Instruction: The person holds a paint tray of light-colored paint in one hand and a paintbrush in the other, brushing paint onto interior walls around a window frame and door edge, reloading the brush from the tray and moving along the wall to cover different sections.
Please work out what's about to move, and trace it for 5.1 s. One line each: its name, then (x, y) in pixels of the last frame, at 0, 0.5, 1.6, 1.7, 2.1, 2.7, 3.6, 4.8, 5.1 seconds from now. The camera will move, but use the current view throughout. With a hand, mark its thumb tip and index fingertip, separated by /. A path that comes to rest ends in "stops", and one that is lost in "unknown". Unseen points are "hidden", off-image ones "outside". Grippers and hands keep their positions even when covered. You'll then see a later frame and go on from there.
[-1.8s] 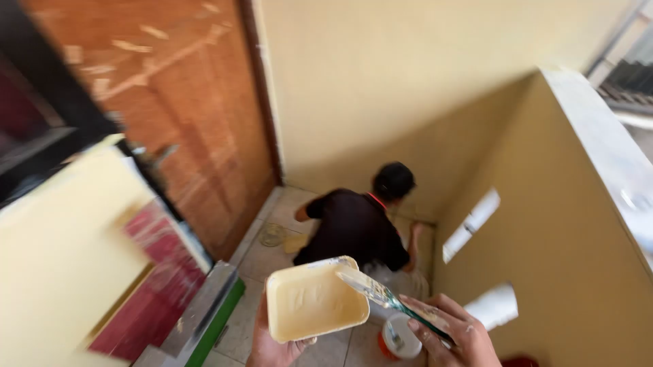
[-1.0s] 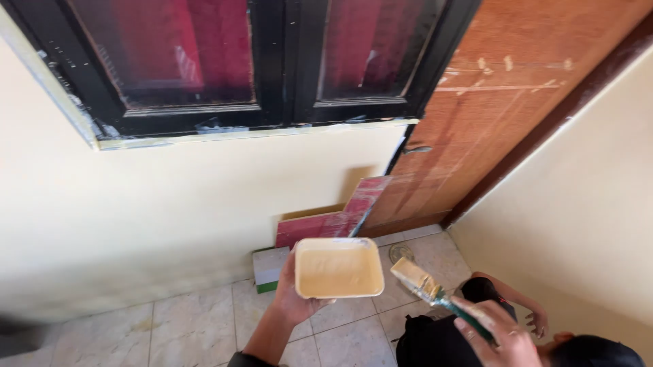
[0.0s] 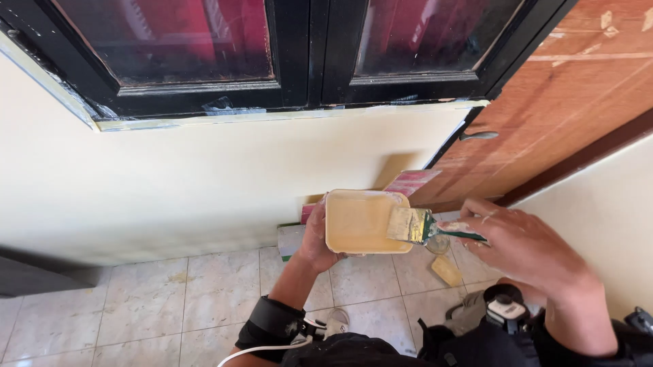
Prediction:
rectangular plastic paint tray: (368, 221) (368, 206) (333, 199) (336, 200) (332, 195) (327, 199) (299, 192) stops
green-handled paintbrush: (430, 227) (403, 212) (414, 191) (422, 193) (418, 182) (400, 198) (403, 160) (386, 176) (378, 172)
left hand: (325, 195)/(356, 196) (334, 176)/(359, 175) (289, 181)/(325, 179) (295, 180)/(327, 178) (290, 178)/(323, 175) (286, 181)/(316, 179) (254, 181)/(287, 174) stops
right hand: (470, 244)/(445, 225) (425, 197)/(412, 201) (450, 206)/(420, 181) (448, 204)/(427, 190) (448, 199)/(435, 178) (427, 199)/(415, 200) (409, 176)/(403, 175) (389, 191)/(380, 198) (385, 181)/(376, 187)

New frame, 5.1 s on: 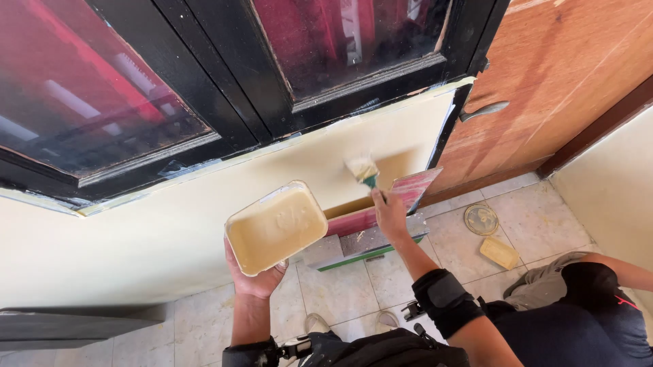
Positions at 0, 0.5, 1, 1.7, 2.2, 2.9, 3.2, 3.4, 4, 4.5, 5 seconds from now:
rectangular plastic paint tray: (276, 228) (277, 227) (271, 228) (256, 229) (215, 218) (206, 218) (196, 221) (198, 219) (173, 229) (139, 240) (134, 238)
green-handled paintbrush: (368, 179) (369, 166) (380, 184) (357, 174) (348, 176) (339, 177) (338, 182) (341, 190) (339, 200) (322, 192) (305, 185)
left hand: (225, 231)/(258, 215) (227, 230)/(260, 213) (222, 231)/(253, 215) (207, 234)/(237, 215) (166, 219)/(198, 202) (161, 208)/(187, 200) (151, 210)/(179, 200) (153, 209)/(180, 201) (125, 225)/(155, 212) (89, 242)/(118, 225) (83, 243)/(110, 226)
right hand: (377, 188)/(371, 194) (376, 182)/(374, 185) (386, 196)/(382, 201) (370, 193)/(364, 190) (355, 189)/(353, 196) (345, 194)/(340, 201) (347, 194)/(344, 208) (350, 197)/(348, 206) (344, 207)/(349, 223) (329, 204)/(329, 217) (312, 200)/(316, 199)

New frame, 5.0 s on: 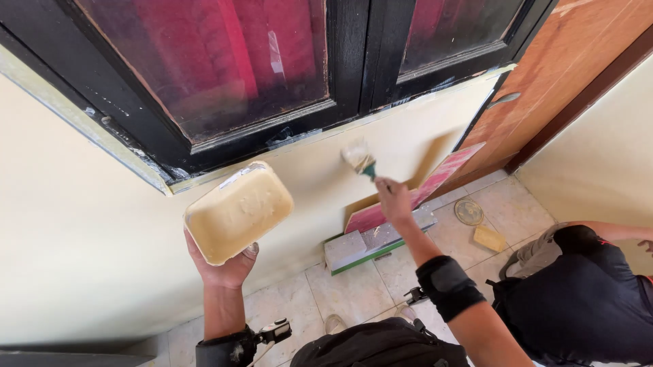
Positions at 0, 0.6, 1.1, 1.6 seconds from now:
rectangular plastic paint tray: (239, 213) (228, 218) (209, 226) (201, 231)
green-handled paintbrush: (367, 167) (355, 196) (347, 198) (351, 167)
left hand: (186, 220)/(218, 200) (174, 229)/(206, 206) (153, 243)/(185, 215) (145, 251)/(177, 221)
right hand: (378, 180)/(377, 180) (365, 196)/(369, 207) (357, 203)/(354, 209) (359, 181)/(354, 184)

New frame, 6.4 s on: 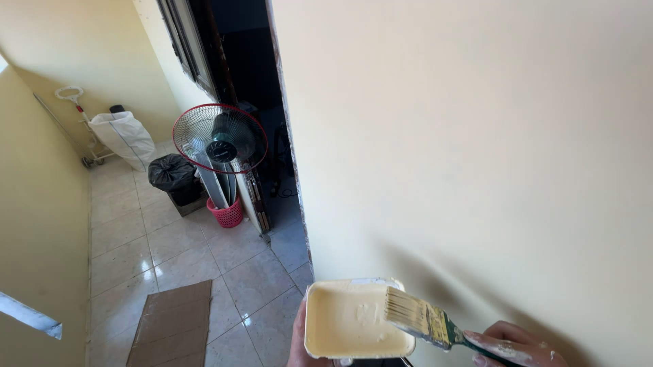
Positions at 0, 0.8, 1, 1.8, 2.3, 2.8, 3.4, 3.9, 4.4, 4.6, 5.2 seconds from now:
rectangular plastic paint tray: hidden (319, 237) (303, 245) (283, 243) (278, 232) (277, 221) (265, 211) (292, 204) (289, 212) (291, 220) (297, 228)
green-handled paintbrush: (449, 330) (393, 293) (347, 282) (294, 250) (308, 243) (337, 236) (330, 223) (303, 109) (313, 75) (320, 159) (343, 160)
right hand: (472, 351)/(463, 329) (406, 322)/(406, 300) (359, 308)/(359, 283) (296, 263)/(306, 256) (308, 256)/(319, 246) (342, 253)/(346, 237) (317, 237)/(342, 233) (302, 116)/(315, 118) (309, 115)/(314, 96) (319, 180)/(329, 173) (344, 182)/(355, 166)

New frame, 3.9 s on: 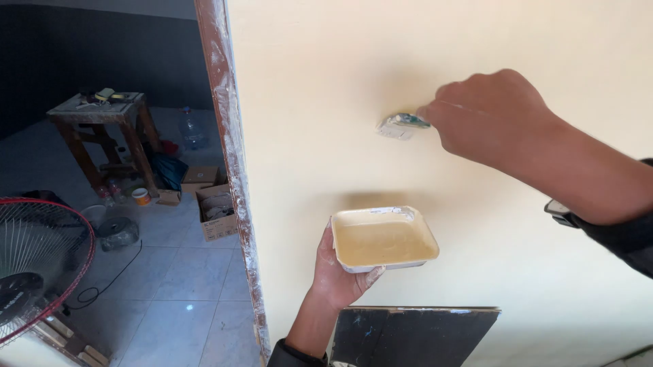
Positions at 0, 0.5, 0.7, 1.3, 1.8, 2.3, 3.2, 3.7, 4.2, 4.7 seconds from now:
rectangular plastic paint tray: (384, 239) (357, 255) (358, 262) (376, 263) (385, 258) (353, 266) (339, 273) (364, 271) (373, 273) (394, 271)
green-handled paintbrush: (410, 121) (431, 78) (397, 173) (441, 160) (427, 110) (410, 43) (502, 16) (555, 1) (471, 169) (538, 82)
left hand: (332, 219)/(376, 219) (309, 243)/(348, 237) (311, 248)/(349, 243) (332, 245)/(367, 244) (340, 243)/(375, 242) (309, 251)/(344, 246) (291, 262)/(327, 255) (319, 252)/(356, 249) (329, 255)/(365, 254) (347, 250)/(385, 251)
right hand: (461, 124)/(440, 125) (466, 121)/(455, 100) (437, 189)/(427, 179) (485, 173)/(471, 157) (580, 29)/(574, 23) (460, 67)/(455, 66) (499, 69)/(493, 51) (601, 46)/(577, 42) (524, 169)/(489, 157) (599, 104)/(566, 73)

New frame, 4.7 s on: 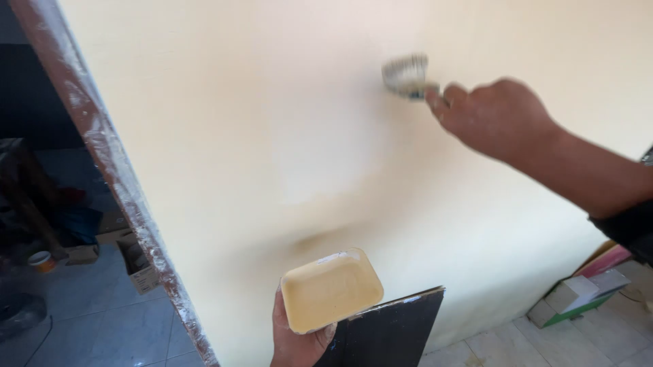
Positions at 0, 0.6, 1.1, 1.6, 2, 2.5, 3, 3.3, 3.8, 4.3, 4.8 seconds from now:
rectangular plastic paint tray: (332, 290) (333, 283) (318, 283) (303, 282) (309, 284) (288, 293) (269, 301) (263, 311) (253, 311) (256, 309) (278, 308)
green-handled paintbrush: (414, 88) outside (425, 7) (401, 128) outside (347, 28) (282, 191) (282, 175) (281, 146) (324, 201) hidden
left hand: (281, 281)/(319, 272) (284, 277)/(320, 263) (270, 277)/(305, 265) (256, 282)/(289, 264) (254, 276)/(290, 257) unknown
right hand: (464, 102)/(434, 78) (487, 31)/(479, 24) (479, 27)/(461, 18) (452, 118)/(424, 114) outside (397, 15)/(381, 18) (326, 190)/(319, 186) outside/(298, 6) (324, 140)/(324, 142) (362, 213)/(343, 196) (435, 103)/(430, 85)

